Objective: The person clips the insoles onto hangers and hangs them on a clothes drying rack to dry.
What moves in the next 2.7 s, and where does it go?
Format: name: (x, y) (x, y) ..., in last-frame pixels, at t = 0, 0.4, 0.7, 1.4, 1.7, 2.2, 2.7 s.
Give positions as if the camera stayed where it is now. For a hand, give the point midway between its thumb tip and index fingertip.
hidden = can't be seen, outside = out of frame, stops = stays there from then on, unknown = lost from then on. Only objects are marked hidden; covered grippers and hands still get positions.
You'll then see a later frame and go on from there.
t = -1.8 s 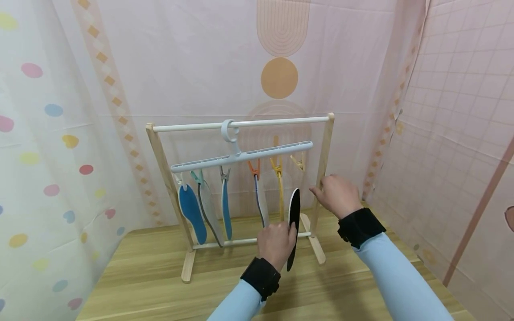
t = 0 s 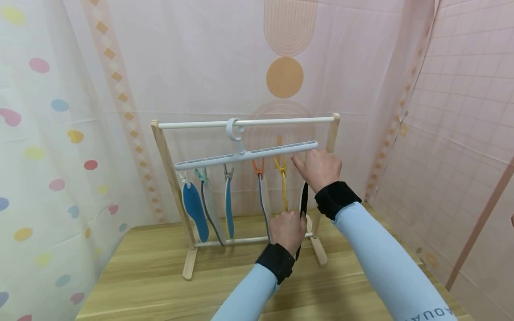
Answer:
right hand: (290, 164) (291, 164) (292, 164) (293, 165) (293, 165) (290, 169) (290, 174)

